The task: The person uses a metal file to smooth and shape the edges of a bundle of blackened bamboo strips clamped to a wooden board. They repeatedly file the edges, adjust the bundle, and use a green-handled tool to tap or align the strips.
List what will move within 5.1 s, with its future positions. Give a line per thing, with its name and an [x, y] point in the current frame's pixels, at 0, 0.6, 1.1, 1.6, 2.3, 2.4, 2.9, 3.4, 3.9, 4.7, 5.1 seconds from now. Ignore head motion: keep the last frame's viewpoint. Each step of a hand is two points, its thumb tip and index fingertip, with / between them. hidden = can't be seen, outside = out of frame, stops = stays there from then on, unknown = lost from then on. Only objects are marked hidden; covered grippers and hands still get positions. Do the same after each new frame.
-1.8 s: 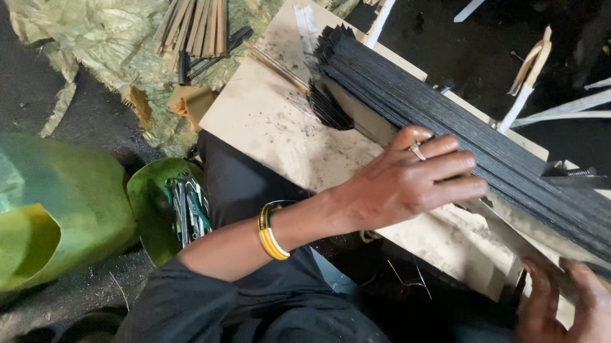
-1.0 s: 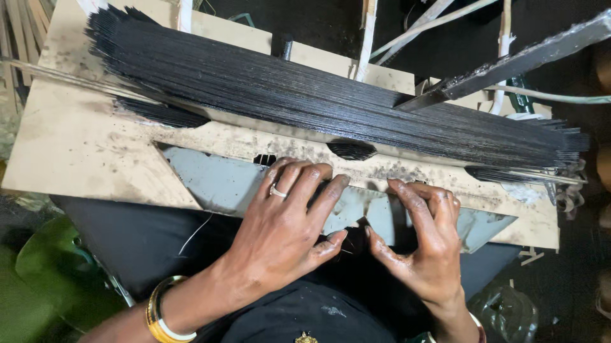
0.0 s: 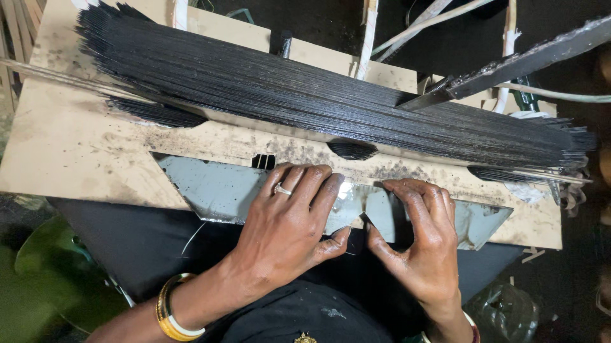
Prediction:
long flat metal file: [511, 65] [511, 65] [511, 65] [511, 65] [592, 152] [529, 219] [490, 193] [449, 241] [452, 242] [476, 40] [467, 53]
gray notched metal sheet: [348, 201] [377, 194] [373, 145] [362, 139] [357, 143] [358, 143] [361, 139] [362, 143] [359, 145] [346, 142] [334, 134]
left hand: [343, 234]/[337, 175] [363, 207]/[380, 177] [347, 131]/[365, 131] [344, 130]/[341, 124] [345, 131]/[338, 129] [346, 132]/[340, 129] [343, 129]/[339, 127] [341, 137]/[345, 132] [333, 145]/[334, 143] [322, 138]/[325, 128] [262, 112]/[257, 122]
right hand: [371, 231]/[389, 186] [409, 225]/[446, 193] [446, 187]/[464, 171] [428, 153]/[457, 135] [568, 180]/[569, 175] [556, 221]/[544, 213] [460, 189]/[481, 162] [446, 210]/[467, 219] [451, 226]/[473, 228] [439, 68]/[472, 43] [443, 152]/[453, 150]

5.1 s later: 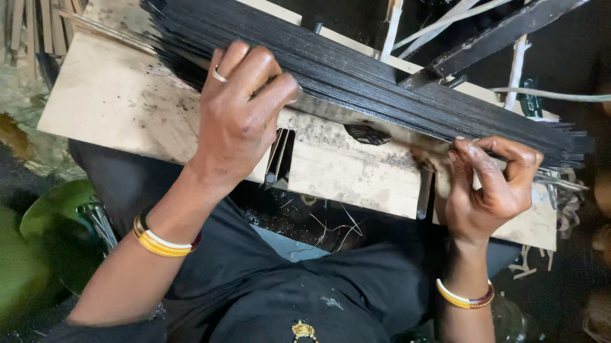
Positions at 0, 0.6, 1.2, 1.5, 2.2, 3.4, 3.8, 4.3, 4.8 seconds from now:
left hand: [289, 88]/[285, 95] [297, 106]/[298, 105] [315, 110]/[312, 113] [321, 115]/[318, 112] [335, 113]/[319, 111] [296, 107]/[306, 90] [301, 114]/[311, 90] [303, 126]/[311, 99] [313, 119]/[316, 105]
right hand: [452, 145]/[462, 141] [472, 160]/[465, 159] [479, 172]/[465, 157] [472, 158]/[465, 160] [470, 164]/[467, 145] [471, 158]/[466, 153] [467, 156]/[460, 150] [463, 165]/[460, 150] [471, 96]/[474, 79]

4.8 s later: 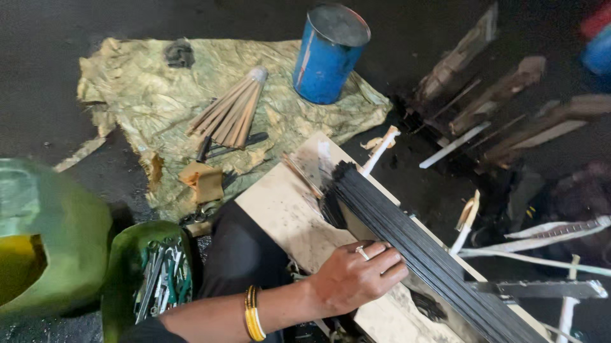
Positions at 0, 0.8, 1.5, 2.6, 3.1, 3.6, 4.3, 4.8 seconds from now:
green-handled screwdriver: hidden hidden hidden hidden outside outside [476, 323] [423, 205]
left hand: [390, 273]/[397, 265] [320, 203]/[319, 185] [311, 211]/[316, 197] [302, 186]/[301, 169] [287, 196]/[287, 182] [300, 215]/[314, 194] [323, 213]/[312, 210] [316, 223]/[310, 219]
right hand: [519, 318]/[523, 303] [470, 277]/[455, 260] [445, 258]/[440, 239] outside outside unknown

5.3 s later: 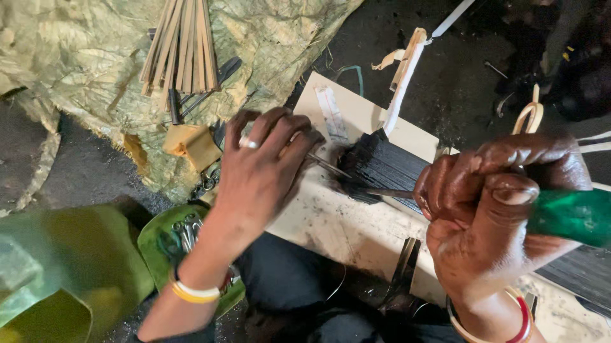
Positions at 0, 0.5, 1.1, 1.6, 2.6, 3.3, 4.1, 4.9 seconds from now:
green-handled screwdriver: [506, 208] [504, 207] [417, 280] [498, 243] outside [605, 307] outside outside
left hand: [310, 159]/[317, 135] [319, 156]/[309, 143] [266, 150]/[288, 145] [287, 162]/[304, 153] outside outside outside outside
right hand: [514, 179]/[485, 168] [500, 174]/[486, 162] [385, 260]/[387, 258] [496, 313]/[467, 263] [595, 341]/outside outside outside outside

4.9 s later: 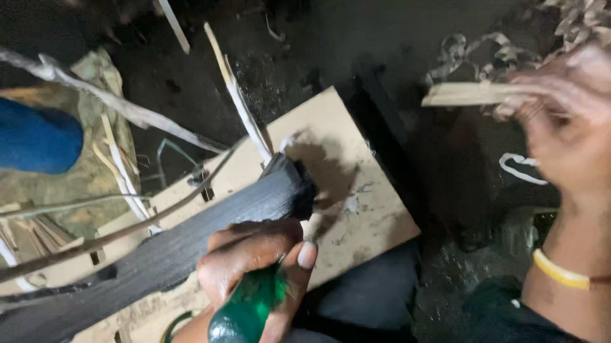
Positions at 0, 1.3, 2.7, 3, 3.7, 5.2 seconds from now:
green-handled screwdriver: [263, 291] hidden hidden hidden [123, 205] [123, 205]
thin tan spacer strips: [477, 94] [350, 181] stops
left hand: [316, 240]/[300, 266] outside unknown
right hand: [439, 131]/[432, 122] [477, 199]/[484, 183] [386, 198]/[406, 182] [407, 195]/[415, 177] [404, 243]/[413, 233] outside

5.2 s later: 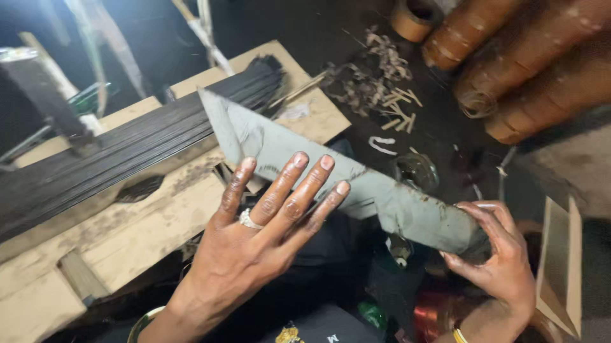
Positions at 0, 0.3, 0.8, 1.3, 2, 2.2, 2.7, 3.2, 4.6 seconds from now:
small stack of gray notched metal sheets: [348, 186] [271, 225] [175, 228] [168, 230] [168, 230] [167, 233] [177, 230] stops
left hand: [298, 221]/[337, 185] [234, 264]/[236, 197] [155, 286]/[104, 241] [179, 249]/[129, 222] [175, 260]/[129, 217] [142, 256]/[107, 226] [94, 212]/[72, 218] [103, 211]/[85, 219] [45, 262]/[39, 249]
right hand: [443, 252]/[460, 206] [384, 231]/[373, 184] [291, 197]/[249, 157] [207, 240]/[177, 195] [230, 217]/[212, 167] [243, 180]/[244, 162] [251, 130]/[258, 126] [264, 126]/[269, 121] [300, 94]/[296, 95]

